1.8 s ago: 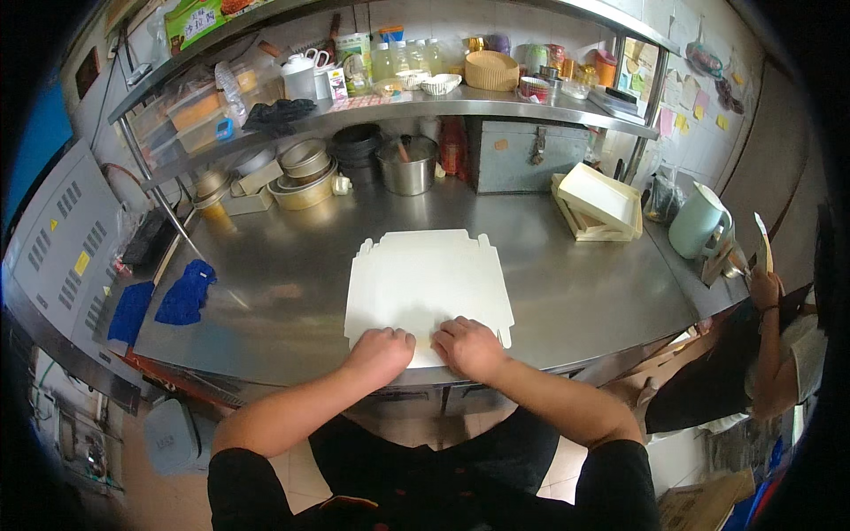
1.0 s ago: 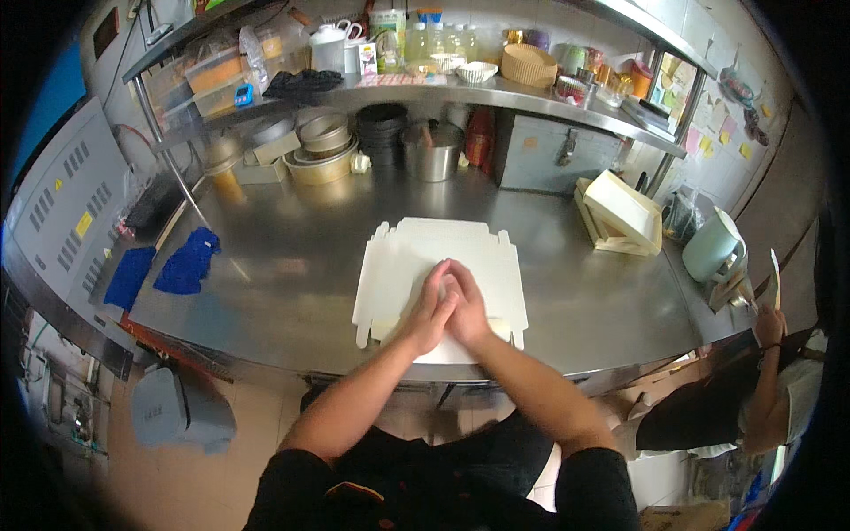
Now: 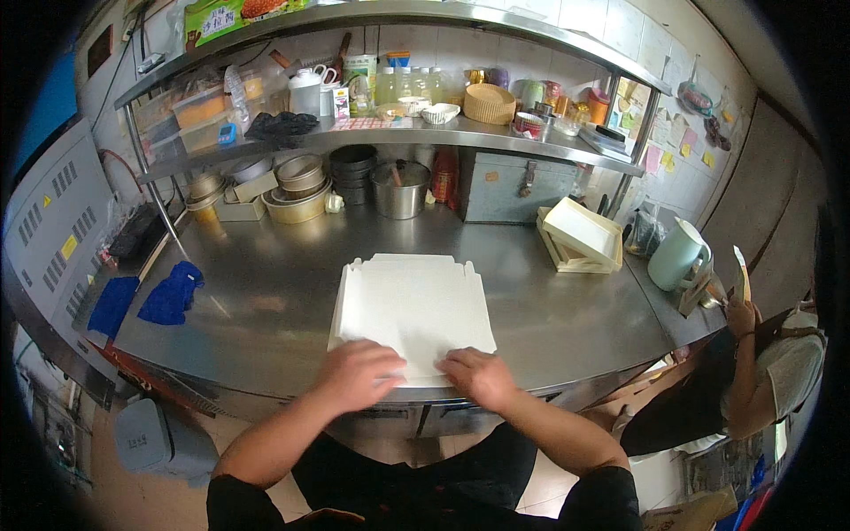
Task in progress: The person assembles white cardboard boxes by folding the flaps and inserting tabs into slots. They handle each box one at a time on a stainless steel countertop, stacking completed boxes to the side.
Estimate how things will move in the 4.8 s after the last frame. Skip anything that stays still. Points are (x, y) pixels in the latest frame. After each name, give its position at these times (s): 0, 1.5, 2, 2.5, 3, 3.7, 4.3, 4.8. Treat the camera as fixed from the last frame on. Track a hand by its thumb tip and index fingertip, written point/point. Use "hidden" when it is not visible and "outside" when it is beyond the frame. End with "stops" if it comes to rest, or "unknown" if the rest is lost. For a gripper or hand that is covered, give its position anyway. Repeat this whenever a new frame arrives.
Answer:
white cardboard box: (413, 321) (405, 304) (407, 299) (402, 302) (407, 305) (410, 301) (408, 300) (411, 314)
left hand: (379, 362)/(392, 357) (406, 306)/(402, 285) (403, 350)/(404, 327) (333, 312)/(346, 308) (388, 360)/(399, 348) (399, 347)/(400, 338) (404, 325)/(397, 296) (346, 337)/(358, 333)
right hand: (452, 372)/(442, 362) (405, 304)/(407, 291) (460, 305)/(453, 300) (483, 326)/(471, 314) (434, 352)/(428, 347) (418, 350)/(416, 341) (425, 306)/(423, 297) (496, 324)/(482, 303)

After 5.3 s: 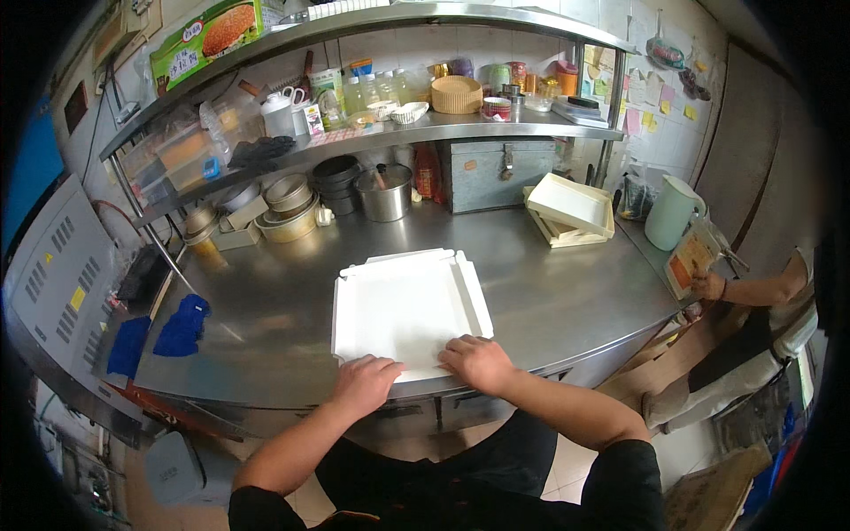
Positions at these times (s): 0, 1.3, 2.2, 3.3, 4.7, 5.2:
white cardboard box: (409, 315) (410, 303) (401, 297) (411, 298) (402, 302) (401, 302)
left hand: (393, 376)/(402, 366) (386, 302)/(388, 280) (368, 367)/(369, 359) (384, 369)/(392, 355) (388, 379)/(386, 370) (388, 379)/(384, 366)
right hand: (447, 365)/(443, 355) (385, 307)/(388, 292) (404, 357)/(392, 350) (401, 365)/(398, 360) (399, 380)/(397, 352) (399, 381)/(401, 359)

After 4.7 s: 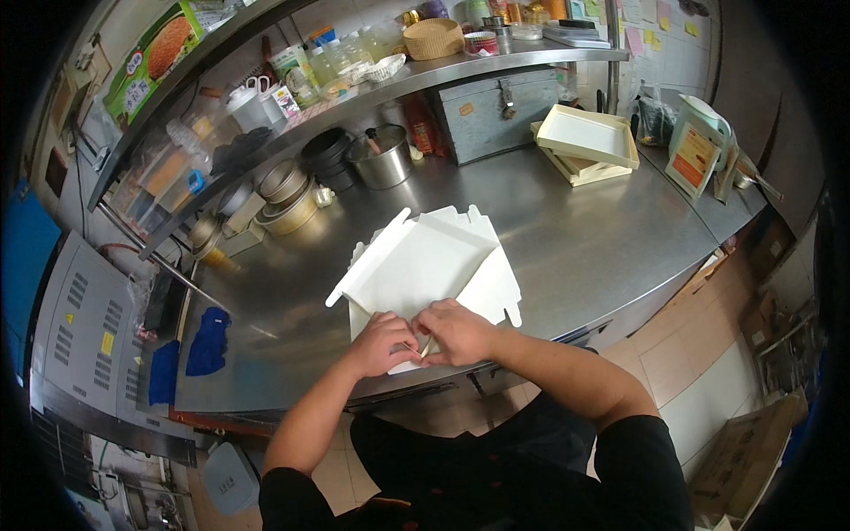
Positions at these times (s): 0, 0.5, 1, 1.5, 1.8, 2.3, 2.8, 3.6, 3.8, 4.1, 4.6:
left hand: (414, 361)/(411, 352) (415, 361)/(408, 348) (420, 366)/(410, 353) (411, 338)/(408, 336) (429, 353)/(424, 347) (418, 358)/(406, 347) (427, 353)/(417, 349) (413, 357)/(407, 347) (416, 360)/(410, 349) (426, 370)/(414, 358) (396, 334)/(397, 338)
right hand: (425, 361)/(419, 331) (426, 362)/(425, 338) (441, 347)/(441, 329) (455, 335)/(457, 328) (442, 359)/(443, 346) (452, 355)/(442, 349) (425, 334)/(424, 325) (428, 366)/(425, 349) (430, 368)/(428, 352) (438, 359)/(432, 345) (439, 343)/(436, 333)

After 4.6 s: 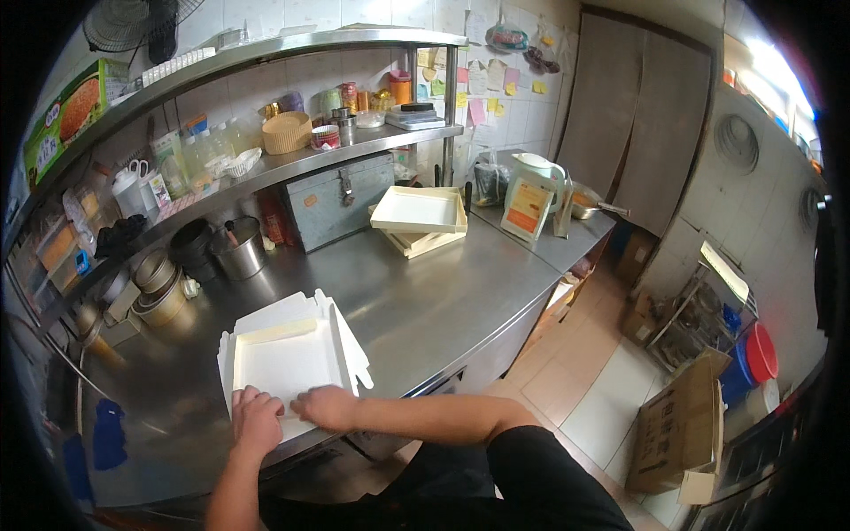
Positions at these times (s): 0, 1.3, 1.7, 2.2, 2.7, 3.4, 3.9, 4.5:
white cardboard box: (284, 365) (282, 360) (282, 358) (280, 355) (279, 353) (284, 345) (280, 345) (274, 348)
left hand: (271, 412)/(273, 415) (272, 434)/(266, 420) (264, 426)/(259, 412) (263, 417)/(263, 409) (258, 410)/(257, 410) (276, 408)/(275, 399) (285, 415)/(282, 395) (286, 420)/(281, 398)
right hand: (310, 416)/(306, 407) (338, 408)/(329, 389) (334, 393)/(332, 382) (334, 379)/(331, 374) (332, 383)/(331, 374) (299, 408)/(293, 403) (297, 410)/(293, 402) (302, 415)/(297, 405)

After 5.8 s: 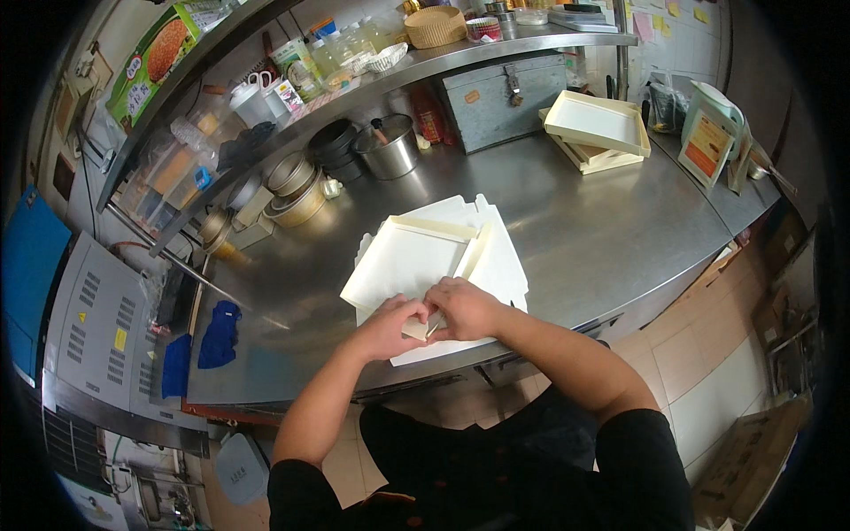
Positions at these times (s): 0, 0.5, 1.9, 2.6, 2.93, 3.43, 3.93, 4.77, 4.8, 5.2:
white cardboard box: (414, 268) (412, 269) (415, 274) (410, 288) (414, 285) (428, 275) (408, 276) (398, 273) (404, 267) (543, 154)
white cardboard box blank: (501, 268) (501, 268) (501, 268) (501, 268) (501, 268) (501, 268) (501, 268) (501, 268) (501, 268) (426, 277)
left hand: (424, 345)/(418, 326) (424, 346)/(420, 328) (422, 334)/(421, 331) (434, 354)/(420, 351) (423, 347)/(414, 341) (430, 349)/(421, 317) (426, 346)/(421, 337) (437, 341)/(436, 335) (446, 339)/(448, 333) (500, 344)/(505, 313)
right hand: (433, 340)/(431, 313) (431, 342)/(422, 301) (454, 332)/(452, 322) (455, 350)/(443, 320) (443, 348)/(435, 326) (447, 356)/(428, 333) (447, 347)/(441, 339) (455, 321)/(466, 285) (463, 318)/(474, 286) (608, 191)/(594, 193)

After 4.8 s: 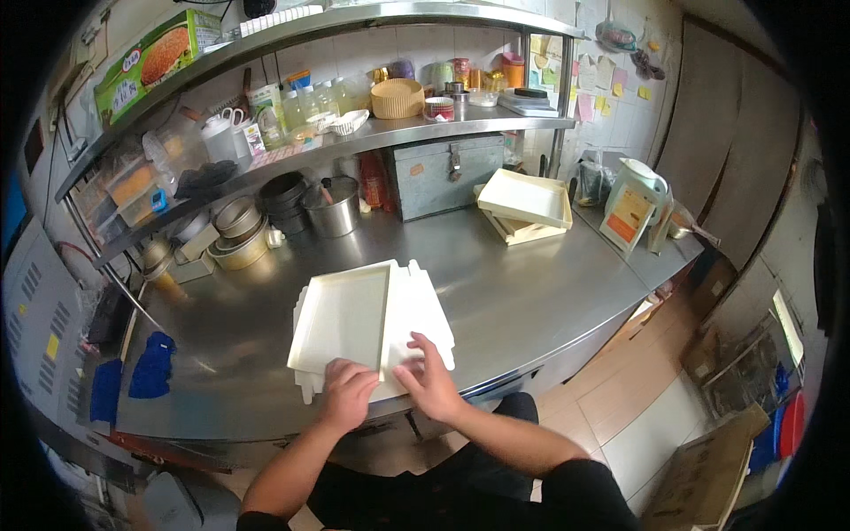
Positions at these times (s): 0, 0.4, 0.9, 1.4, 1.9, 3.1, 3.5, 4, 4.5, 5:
white cardboard box: (344, 319) (473, 227) (521, 194) stops
white cardboard box blank: (414, 309) (360, 330) (359, 334) (362, 326) (362, 320) (357, 346) (356, 335) (360, 324) (363, 315) (363, 318)
left hand: (379, 387)/(381, 381) (430, 390)/(435, 363) (362, 407)/(364, 378) (355, 380)/(362, 371) (361, 373)/(359, 368) (314, 365)/(324, 363) (363, 393)/(370, 380) (360, 384)/(363, 369) (365, 360)/(363, 341) (357, 341)/(349, 316)
right hand: (396, 368)/(406, 340) (530, 259)/(517, 261) (438, 341)/(434, 323) (394, 365)/(392, 360) (382, 368)/(384, 364) (454, 316)/(436, 304) (406, 377)/(401, 368) (393, 367)/(391, 358) (379, 358)/(376, 346) (380, 312)/(380, 301)

